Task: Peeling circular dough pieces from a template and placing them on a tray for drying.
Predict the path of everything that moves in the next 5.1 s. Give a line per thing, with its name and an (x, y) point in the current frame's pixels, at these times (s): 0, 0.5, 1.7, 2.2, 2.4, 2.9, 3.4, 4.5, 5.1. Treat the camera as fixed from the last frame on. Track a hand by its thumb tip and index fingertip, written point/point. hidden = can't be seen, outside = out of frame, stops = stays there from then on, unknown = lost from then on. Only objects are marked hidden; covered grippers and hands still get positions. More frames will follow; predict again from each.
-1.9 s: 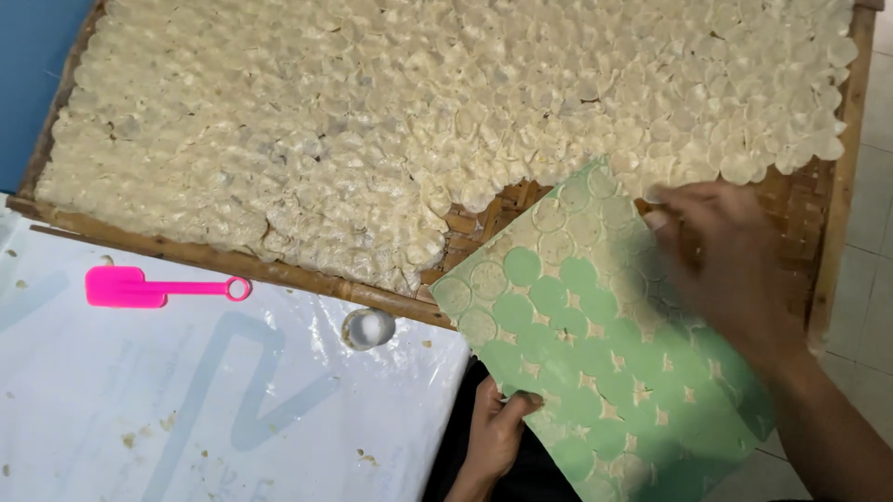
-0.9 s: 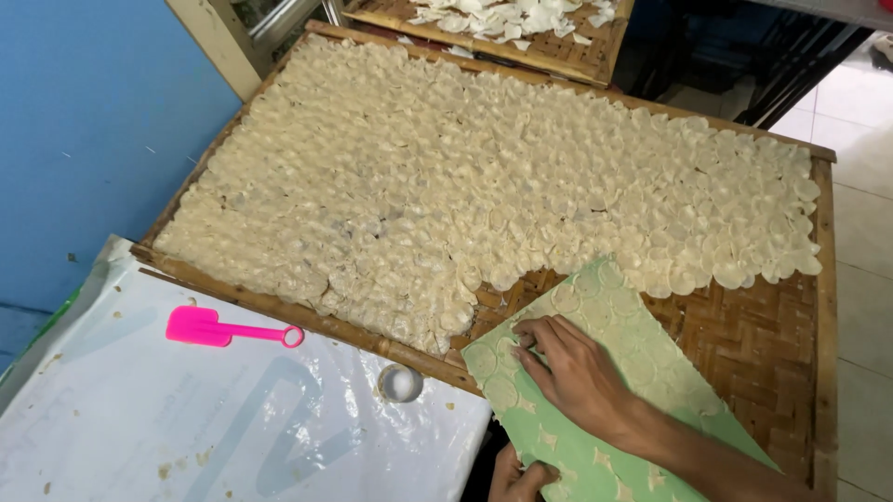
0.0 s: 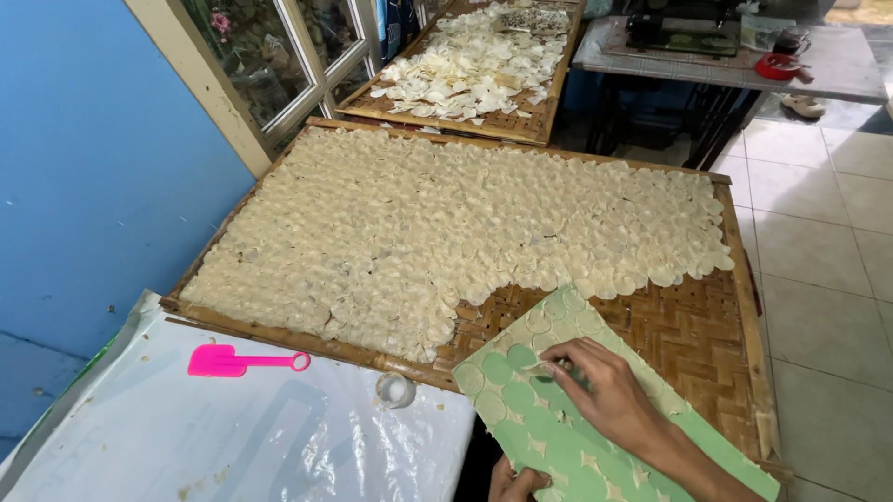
green template sheet: (600, 418) (599, 436) (607, 443) (596, 429) (598, 429) (599, 428) (599, 428) (608, 429) (602, 433)
round dough piece: (534, 368) (637, 342) (673, 284) hidden hidden hidden hidden hidden hidden
round dough piece: (469, 379) (463, 389) (465, 400) (477, 386) (481, 388) (482, 388) (482, 388) (487, 377) (570, 357)
left hand: (535, 484)/(546, 447) (534, 496)/(539, 459) outside/(539, 482) (540, 483)/(544, 477) (542, 486)/(548, 475) (543, 482)/(550, 472) (543, 484)/(551, 472) (553, 486)/(559, 480) (551, 487)/(558, 476)
right hand: (553, 372)/(545, 358) (652, 348)/(645, 332) (671, 299)/(666, 271) (512, 405)/(492, 383) (506, 405)/(493, 387) (501, 400)/(498, 388) (502, 395)/(491, 379) (495, 383)/(489, 375) (583, 363)/(582, 354)

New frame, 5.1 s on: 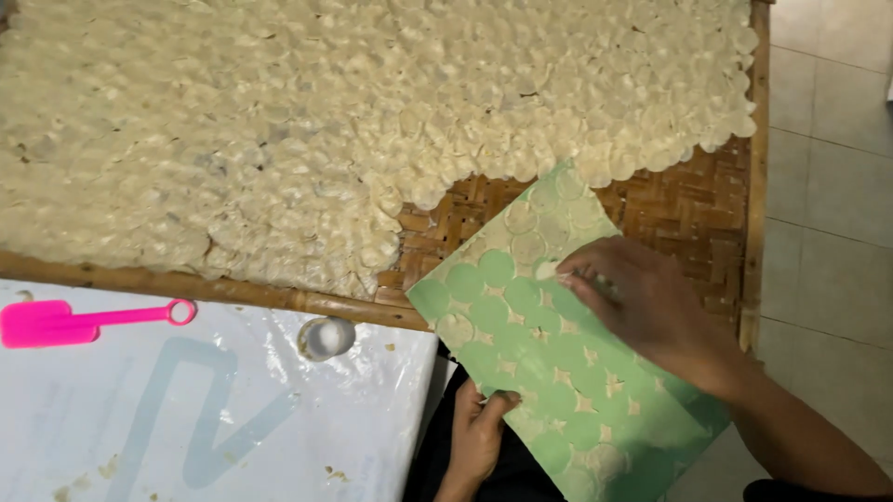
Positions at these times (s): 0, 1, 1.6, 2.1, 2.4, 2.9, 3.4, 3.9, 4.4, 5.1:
round dough piece: (550, 272) (653, 170) (654, 169) (644, 169) stops
round dough piece: (554, 229) (558, 228) (560, 228) (562, 229) (559, 225) (560, 228) (554, 227) (519, 217) (469, 178) (462, 165)
right hand: (568, 285)/(567, 272) (665, 170)/(665, 158) (671, 164)/(667, 153) (653, 176)/(643, 160) (583, 242)/(563, 216) (573, 231)/(567, 220) (560, 235)/(556, 224) (534, 205)/(527, 195) (477, 165)/(474, 159) (495, 167)/(465, 130)

